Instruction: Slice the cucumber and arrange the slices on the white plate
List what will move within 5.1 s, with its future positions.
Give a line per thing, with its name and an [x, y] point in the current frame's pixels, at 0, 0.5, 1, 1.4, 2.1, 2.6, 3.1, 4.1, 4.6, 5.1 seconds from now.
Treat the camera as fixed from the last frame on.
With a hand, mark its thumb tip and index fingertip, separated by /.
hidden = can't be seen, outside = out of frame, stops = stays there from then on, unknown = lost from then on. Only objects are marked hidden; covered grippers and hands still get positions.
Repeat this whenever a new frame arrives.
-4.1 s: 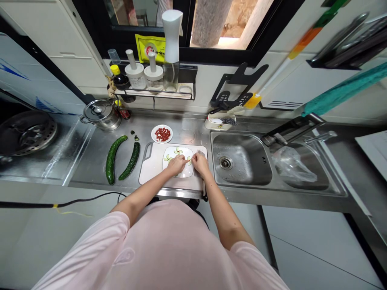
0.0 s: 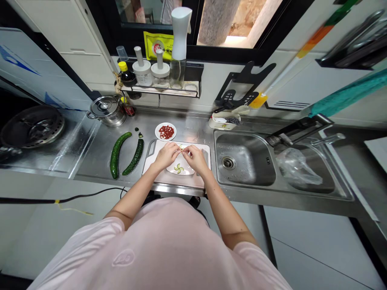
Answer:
red chili slice: [182, 150] [181, 160] [180, 168] stops
left hand: [180, 151]/[181, 152] [177, 157]/[178, 156] [176, 166]/[176, 166] [177, 167]/[177, 166] [177, 167]/[177, 167] [178, 167]/[177, 167] [177, 167]/[177, 166] [178, 167]/[178, 166] [176, 162]/[177, 162] [163, 140]/[164, 139]
right hand: [184, 152]/[183, 154] [184, 161]/[183, 162] [182, 168]/[182, 170] [181, 168]/[181, 170] [182, 168]/[181, 169] [182, 167]/[183, 168] [182, 167]/[183, 167] [182, 167]/[183, 168] [183, 166]/[184, 167] [186, 165]/[187, 167]

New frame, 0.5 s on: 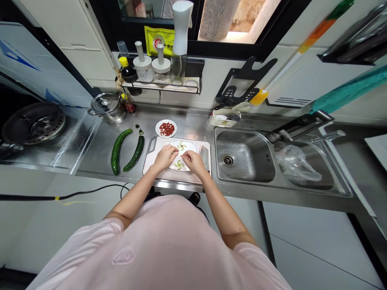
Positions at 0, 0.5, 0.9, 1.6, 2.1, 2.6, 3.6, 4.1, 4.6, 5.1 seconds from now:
red chili slice: [182, 156] [180, 164] stops
left hand: [178, 153]/[179, 152] [177, 162]/[177, 162] [178, 163]/[178, 163] [178, 164]/[177, 163] [179, 164]/[177, 163] [178, 163]/[177, 162] [179, 163]/[178, 163] [177, 159]/[177, 159] [164, 137]/[165, 136] [165, 134]/[165, 135]
right hand: [184, 157]/[183, 158] [183, 165]/[182, 166] [182, 164]/[182, 166] [182, 164]/[182, 165] [182, 164]/[183, 165] [183, 163]/[184, 164] [182, 164]/[183, 165] [183, 162]/[185, 164] [187, 162]/[187, 164] [188, 161]/[189, 164]

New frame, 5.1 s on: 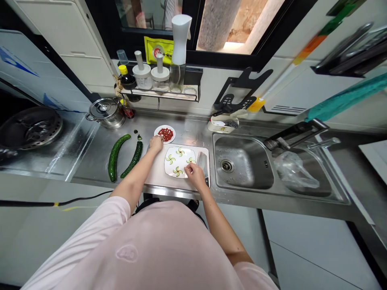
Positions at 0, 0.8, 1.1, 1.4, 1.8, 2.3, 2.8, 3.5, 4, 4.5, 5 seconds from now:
red chili slice: hidden hidden hidden hidden [163, 138] [169, 144] [176, 149] [178, 150] [177, 152] [174, 154] [172, 158]
left hand: [163, 140]/[163, 140] [165, 140]/[164, 141] [165, 140]/[165, 141] [164, 140]/[163, 141] [164, 137]/[164, 139] [171, 140]/[169, 141] [177, 147]/[176, 149] [178, 151]/[177, 153] [176, 153]/[175, 155] [172, 154]/[172, 155] [166, 157]/[166, 155]
right hand: [187, 168]/[187, 171] [188, 168]/[189, 171] [189, 169]/[189, 172] [189, 169]/[190, 172] [187, 168]/[188, 171] [185, 163]/[185, 165] [182, 151]/[180, 150] [180, 151]/[179, 152] [179, 154]/[178, 154] [176, 155]/[176, 156] [174, 158]/[173, 159]

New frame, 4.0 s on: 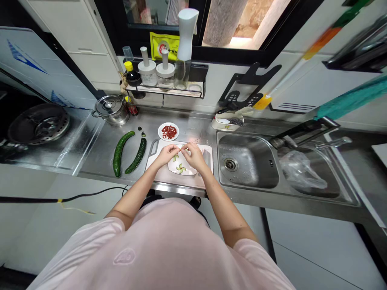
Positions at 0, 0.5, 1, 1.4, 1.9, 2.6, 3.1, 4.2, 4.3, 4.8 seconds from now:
red chili slice: [181, 149] [178, 151] [176, 155] stops
left hand: [180, 150]/[179, 152] [176, 150]/[176, 152] [169, 154]/[170, 152] [171, 155]/[170, 153] stops
right hand: [183, 150]/[182, 151] [180, 152]/[180, 153] [178, 156]/[177, 156] stops

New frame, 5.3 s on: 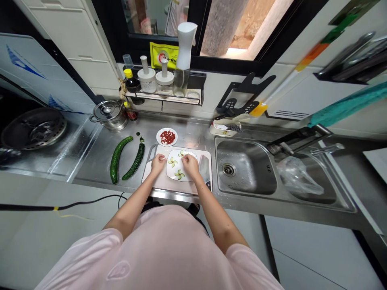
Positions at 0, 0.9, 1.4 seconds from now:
left hand: [165, 160]/[164, 157] [168, 172]/[168, 167] [170, 173]/[168, 167]
right hand: [184, 159]/[184, 160] [194, 175]/[197, 172] [196, 175]/[198, 171]

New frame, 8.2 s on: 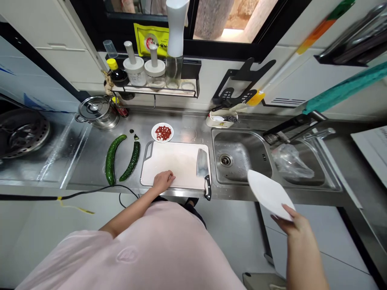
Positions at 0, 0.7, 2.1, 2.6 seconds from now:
empty white plate: [270, 195] [213, 147] [189, 134] [188, 133]
left hand: [174, 177]/[173, 177] [188, 155]/[187, 155] [180, 144]/[180, 141] [179, 144]/[176, 139]
right hand: [279, 207]/[283, 203] [222, 152]/[222, 151] unknown

